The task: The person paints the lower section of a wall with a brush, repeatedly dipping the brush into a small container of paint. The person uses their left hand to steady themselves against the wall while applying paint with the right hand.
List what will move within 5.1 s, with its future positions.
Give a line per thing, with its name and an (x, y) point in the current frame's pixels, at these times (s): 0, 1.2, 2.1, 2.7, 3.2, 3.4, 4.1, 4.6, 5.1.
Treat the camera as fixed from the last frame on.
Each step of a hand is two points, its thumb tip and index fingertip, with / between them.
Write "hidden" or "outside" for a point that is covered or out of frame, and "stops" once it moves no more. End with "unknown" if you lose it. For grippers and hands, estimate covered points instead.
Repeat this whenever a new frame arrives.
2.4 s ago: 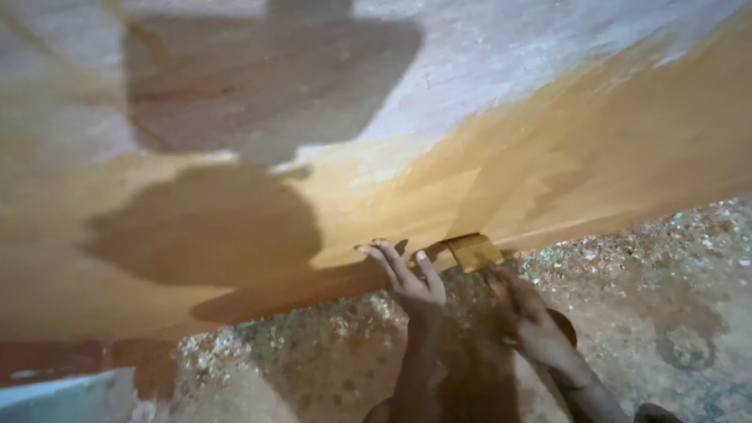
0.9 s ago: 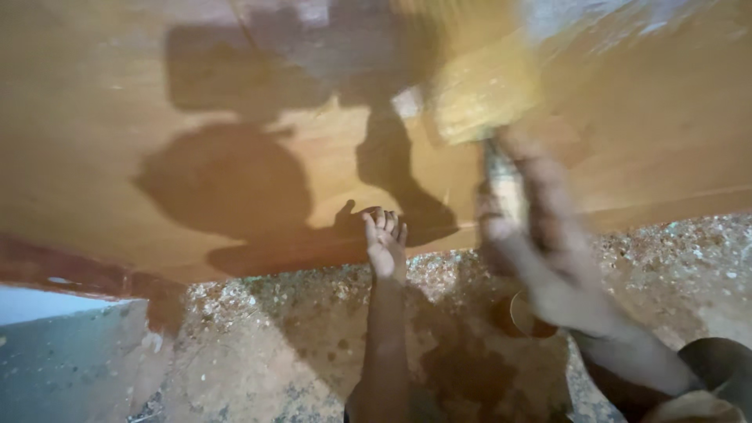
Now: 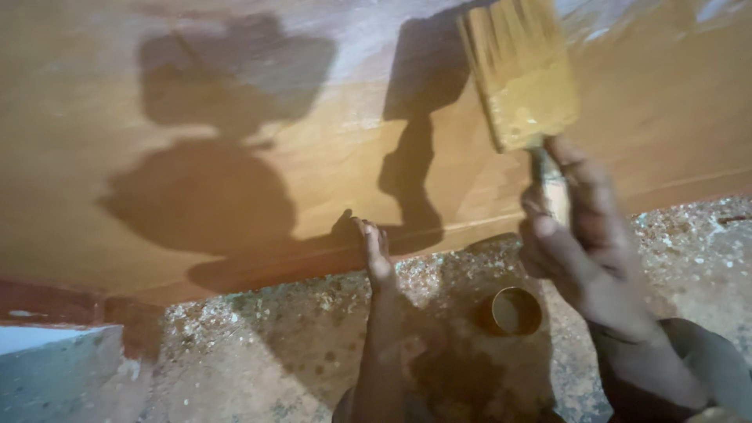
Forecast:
wide flat paintbrush: (531, 115) (512, 217) (653, 198) (417, 257) (666, 189) (548, 191) (743, 169) (448, 242) (683, 194)
left hand: (368, 232)/(357, 220) (406, 230)/(354, 212) (409, 225)/(358, 208) (393, 216)/(365, 205) (400, 213)/(370, 203) (396, 214)/(365, 202) (390, 216)/(358, 203) stops
right hand: (523, 227)/(529, 153) (521, 266)/(524, 229) (634, 242)/(650, 227) (456, 285)/(452, 269) (638, 219)/(648, 211) (551, 229)/(547, 212) (693, 200)/(716, 188) (495, 273)/(485, 261) (652, 219)/(665, 205)

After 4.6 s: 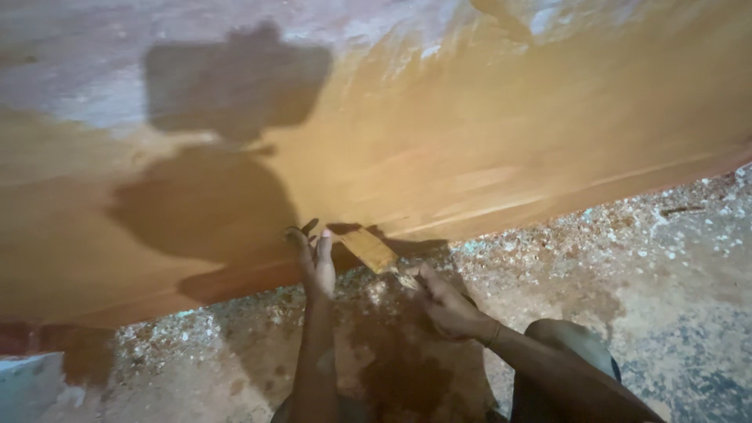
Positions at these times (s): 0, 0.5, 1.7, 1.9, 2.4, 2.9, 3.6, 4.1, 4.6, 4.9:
wide flat paintbrush: (377, 255) (582, 198) (425, 223) (438, 209) (404, 243) (385, 242) (376, 227) (389, 244) (437, 231) (441, 235)
left hand: (324, 234)/(292, 222) (325, 230)/(292, 221) (325, 231)/(306, 219) (326, 232)/(310, 218) (330, 233)/(294, 225) (329, 231)/(296, 221) (329, 235)/(299, 222) (328, 237)/(296, 224) (336, 235)/(288, 224) (337, 234)/(286, 224)
right hand: (422, 282)/(411, 271) (558, 222)/(570, 208) (445, 276)/(448, 246) (448, 267)/(453, 239) (424, 282)/(422, 256) (409, 293)/(403, 260) (401, 287)/(400, 256) (416, 291)/(407, 261) (453, 278)/(458, 246) (461, 283)/(462, 254)

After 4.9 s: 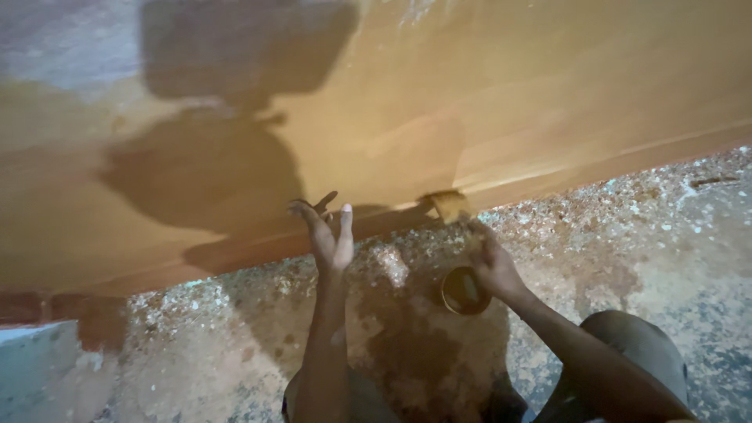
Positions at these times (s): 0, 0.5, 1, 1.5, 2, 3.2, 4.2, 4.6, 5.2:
wide flat paintbrush: (454, 208) (487, 189) (487, 194) (528, 171) (506, 224) (571, 186) (502, 204) (492, 201) (584, 185)
left hand: (345, 207)/(292, 196) (348, 209)/(297, 197) (366, 211)/(316, 193) (385, 212)/(340, 182) (385, 211)/(342, 181) (380, 215)/(343, 184) (388, 217)/(351, 186) stops
right hand: (474, 257)/(475, 227) (501, 239)/(507, 213) (510, 238)/(514, 211) (534, 220)/(542, 195) (525, 246)/(516, 227) (584, 218)/(586, 204) (520, 228)/(518, 226) (490, 238)/(497, 223) (557, 223)/(576, 209)

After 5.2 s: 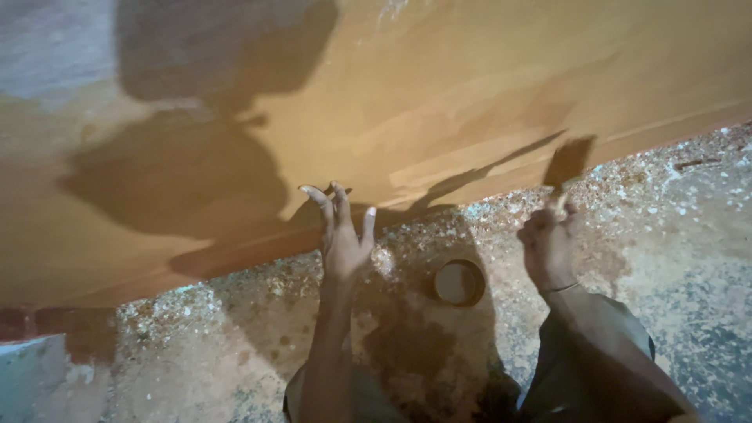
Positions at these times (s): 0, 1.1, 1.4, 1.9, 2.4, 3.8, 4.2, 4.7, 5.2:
wide flat paintbrush: (564, 172) (539, 162) (417, 210) (521, 151) (555, 174) (606, 158) (412, 209) (463, 167) (407, 221)
right hand: (540, 211)/(557, 196) (536, 202)/(539, 183) (460, 251)/(453, 232) (536, 197)/(538, 187) (558, 198)/(554, 193) (608, 186)/(604, 183) (465, 254)/(454, 225) (473, 238)/(476, 208) (431, 257)/(425, 240)

